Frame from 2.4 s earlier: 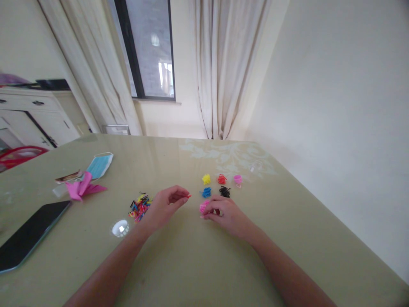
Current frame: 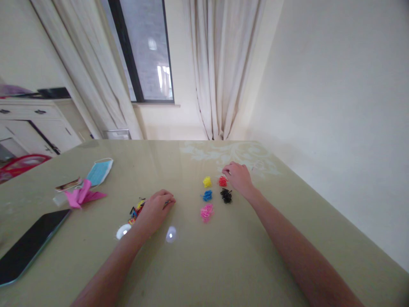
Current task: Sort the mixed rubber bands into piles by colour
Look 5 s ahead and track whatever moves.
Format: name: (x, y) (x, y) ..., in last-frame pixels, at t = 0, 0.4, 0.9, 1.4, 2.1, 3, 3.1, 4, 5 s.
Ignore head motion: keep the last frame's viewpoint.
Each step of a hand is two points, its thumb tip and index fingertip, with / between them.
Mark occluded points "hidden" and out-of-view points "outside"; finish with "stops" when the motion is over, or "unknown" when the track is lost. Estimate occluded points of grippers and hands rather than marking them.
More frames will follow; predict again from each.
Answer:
yellow rubber band: hidden hidden (188, 191) (205, 178) (210, 180) hidden hidden hidden hidden
blue rubber band: hidden hidden hidden hidden hidden (177, 193) (179, 194) (188, 187) (208, 193)
yellow rubber band: hidden hidden hidden hidden (175, 198) (174, 198) (177, 192) (180, 191) hidden
left hand: (172, 201)/(175, 205) (180, 193)/(180, 193) (185, 196)/(184, 195) (172, 201)/(176, 205) (170, 197)/(175, 198) (173, 192)/(174, 194) (178, 192)/(177, 193) (181, 190)/(179, 192) (182, 193)/(182, 194)
right hand: (226, 170)/(224, 175) (197, 186)/(196, 186) (193, 191)/(193, 193) (210, 176)/(210, 181) (213, 179)/(210, 180) (191, 194)/(190, 192) (188, 196)/(188, 192) (193, 188)/(192, 190) (211, 193)/(208, 195)

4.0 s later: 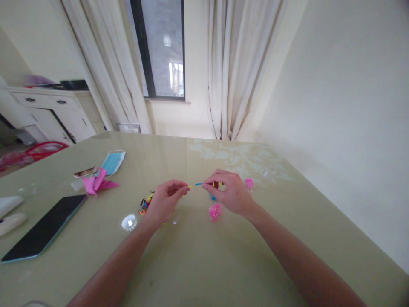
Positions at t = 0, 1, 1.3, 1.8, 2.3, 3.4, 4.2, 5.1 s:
blue rubber band: (198, 184) (216, 193) hidden hidden hidden hidden hidden hidden
yellow rubber band: (190, 188) hidden hidden (198, 195) (218, 172) (218, 176) hidden hidden
orange-red rubber band: hidden hidden hidden hidden hidden hidden (200, 188) (231, 178)
left hand: (191, 187)/(188, 189) (191, 190)/(190, 191) (193, 192)/(193, 191) (197, 196)/(198, 195) (180, 199)/(181, 197) (187, 190)/(188, 189) (193, 192)/(193, 192) (181, 194)/(182, 198)
right hand: (203, 186)/(202, 188) (218, 193)/(216, 194) (217, 192)/(215, 191) (201, 196)/(199, 195) (224, 176)/(220, 178) (221, 174)/(218, 177) (205, 189)/(203, 190) (235, 176)/(232, 179)

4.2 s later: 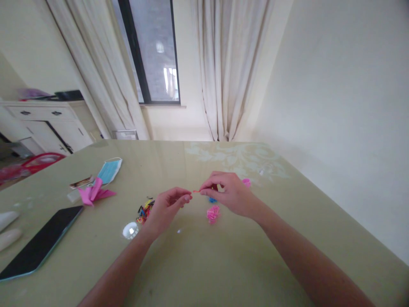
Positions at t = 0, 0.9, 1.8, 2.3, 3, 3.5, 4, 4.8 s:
orange-red rubber band: (196, 192) (228, 179) hidden hidden hidden hidden hidden hidden
yellow rubber band: hidden hidden (193, 199) (208, 179) (215, 180) hidden hidden hidden
pink rubber band: hidden hidden hidden hidden hidden hidden (192, 199) (208, 178)
left hand: (190, 196)/(190, 196) (179, 199)/(180, 202) (192, 199)/(189, 197) (175, 205)/(176, 205) (177, 197)/(179, 200) (184, 194)/(183, 196) (192, 198)/(192, 199) (176, 202)/(179, 198)
right hand: (201, 192)/(199, 193) (232, 177)/(230, 179) (192, 203)/(193, 202) (214, 180)/(212, 183) (218, 176)/(217, 179) (218, 174)/(216, 178) (192, 200)/(194, 200) (215, 177)/(214, 180)

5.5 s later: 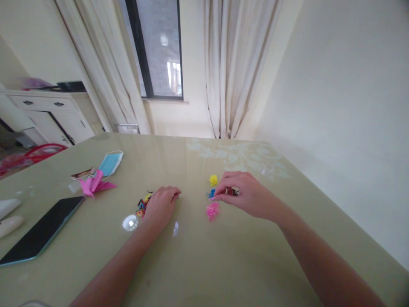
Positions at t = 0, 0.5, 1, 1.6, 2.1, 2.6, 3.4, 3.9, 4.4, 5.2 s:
pink rubber band: (211, 200) (210, 208) hidden hidden hidden hidden hidden hidden hidden hidden
black rubber band: hidden (181, 191) (186, 194) (196, 198) (221, 181) (233, 183) hidden hidden hidden hidden
black rubber band: hidden hidden hidden hidden hidden hidden (196, 196) (198, 202) (220, 180) (221, 184)
left hand: (176, 194)/(181, 195) (178, 187)/(181, 187) (187, 190)/(186, 188) (192, 192)/(194, 194) (179, 198)/(180, 202) (176, 193)/(177, 195) (195, 197)/(194, 197) (197, 202)/(197, 203) (175, 198)/(176, 197) (175, 195)/(178, 196)
right hand: (215, 197)/(216, 199) (217, 208)/(215, 210) (202, 203)/(204, 200) (201, 197)/(201, 199) (228, 180)/(228, 181) (237, 180)/(236, 183) (214, 197)/(214, 196) (203, 201)/(201, 202) (227, 179)/(227, 182) (227, 183)/(225, 186)

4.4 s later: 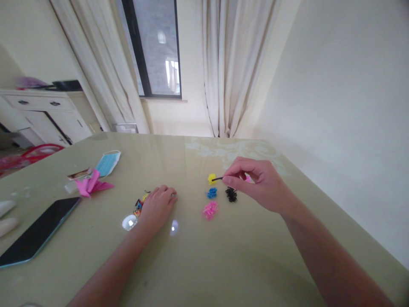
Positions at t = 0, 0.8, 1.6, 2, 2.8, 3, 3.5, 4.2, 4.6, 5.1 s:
black rubber band: (217, 179) (219, 183) (230, 189) hidden hidden hidden hidden hidden hidden hidden
blue rubber band: hidden hidden (186, 191) (195, 195) (214, 179) (215, 179) (215, 178) (213, 190) hidden hidden
left hand: (173, 197)/(174, 196) (174, 195)/(177, 196) (184, 191)/(186, 193) (194, 196)/(193, 199) (168, 195)/(167, 195) (168, 194)/(170, 195) (166, 197)/(173, 194) (169, 196)/(177, 193) (172, 196)/(177, 194) (192, 194)/(192, 193)
right hand: (225, 178)/(225, 181) (225, 182)/(223, 185) (232, 189)/(239, 192) (197, 202)/(199, 195) (222, 181)/(220, 188) (223, 183)/(221, 191) (222, 183)/(221, 191) (216, 187)/(218, 190) (217, 191)/(220, 193) (196, 200)/(197, 192)

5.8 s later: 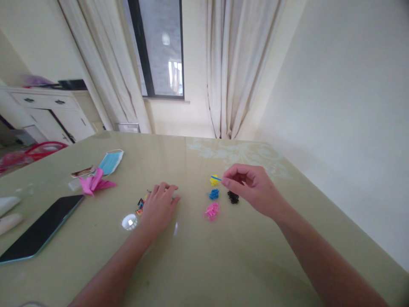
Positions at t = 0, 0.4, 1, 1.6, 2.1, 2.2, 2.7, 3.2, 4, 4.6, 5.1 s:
blue rubber band: (216, 178) (221, 180) (216, 185) (212, 194) hidden hidden hidden hidden hidden hidden hidden
blue rubber band: hidden hidden hidden (191, 193) (197, 198) (197, 199) (219, 174) (221, 177) (215, 191) hidden hidden
left hand: (177, 195)/(178, 189) (173, 195)/(178, 198) (177, 190)/(183, 190) (191, 192)/(189, 190) (197, 197)/(196, 196) (197, 197)/(196, 197) (165, 199)/(166, 195) (164, 204)/(169, 194) (174, 193)/(177, 197) (196, 198)/(196, 197) (195, 194)/(194, 193)
right hand: (222, 180)/(223, 184) (226, 180)/(227, 188) (221, 184)/(221, 187) (213, 192)/(214, 191) (200, 202)/(200, 200) (200, 202)/(199, 202) (226, 175)/(226, 178) (227, 175)/(226, 180) (218, 190)/(217, 191) (200, 202)/(200, 193) (205, 194)/(203, 195)

